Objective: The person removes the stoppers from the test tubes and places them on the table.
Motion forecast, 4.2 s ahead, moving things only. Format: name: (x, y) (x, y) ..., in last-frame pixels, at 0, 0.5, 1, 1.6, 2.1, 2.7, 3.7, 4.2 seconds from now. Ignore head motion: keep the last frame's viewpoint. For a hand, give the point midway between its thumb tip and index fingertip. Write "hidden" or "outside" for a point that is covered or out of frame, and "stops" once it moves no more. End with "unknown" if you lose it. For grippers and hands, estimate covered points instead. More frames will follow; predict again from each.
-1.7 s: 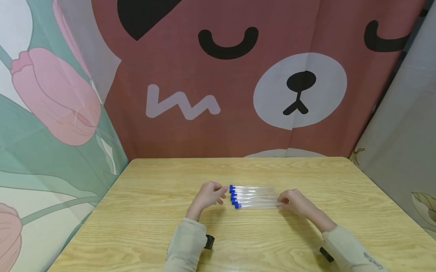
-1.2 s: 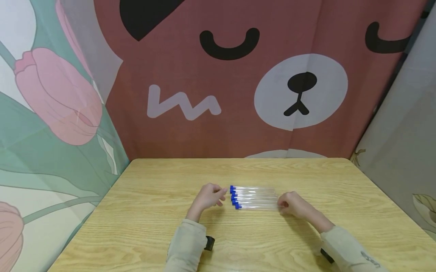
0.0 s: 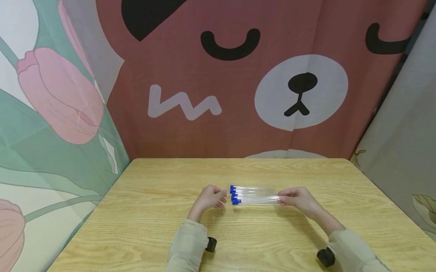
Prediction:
blue stopper: (236, 201) (234, 199) (233, 198) (232, 196) (228, 191) (225, 190) stops
right hand: (282, 197) (277, 194) (276, 195) (276, 195) (278, 195) (282, 199) (281, 207) (279, 209)

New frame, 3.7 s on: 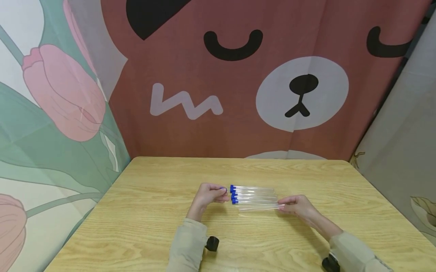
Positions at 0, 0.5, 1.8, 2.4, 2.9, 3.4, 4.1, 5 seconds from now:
blue stopper: (225, 190) (225, 190) (225, 192) (224, 195) (226, 199) (227, 202) (228, 205) (229, 206)
left hand: (228, 190) (228, 190) (228, 192) (226, 195) (229, 201) (231, 204) (232, 207) (229, 202)

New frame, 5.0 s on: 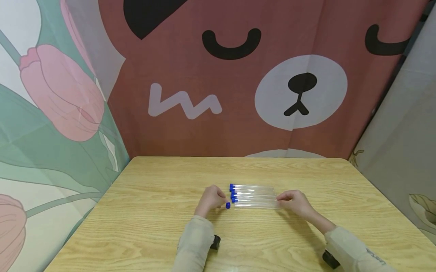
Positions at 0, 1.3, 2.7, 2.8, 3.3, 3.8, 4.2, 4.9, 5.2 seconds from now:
clear test tube: (257, 201) (257, 201) (257, 201) (257, 201) (256, 202) (257, 200) (258, 194) stops
blue stopper: (234, 200) (234, 200) (234, 200) (234, 200) (233, 201) (234, 199) (237, 191) stops
left hand: (228, 201) (225, 195) (226, 196) (226, 196) (225, 196) (225, 196) (226, 196) (229, 195) (231, 192)
right hand: (279, 202) (277, 199) (274, 203) (274, 204) (273, 204) (274, 202) (277, 198) (277, 192) (277, 193)

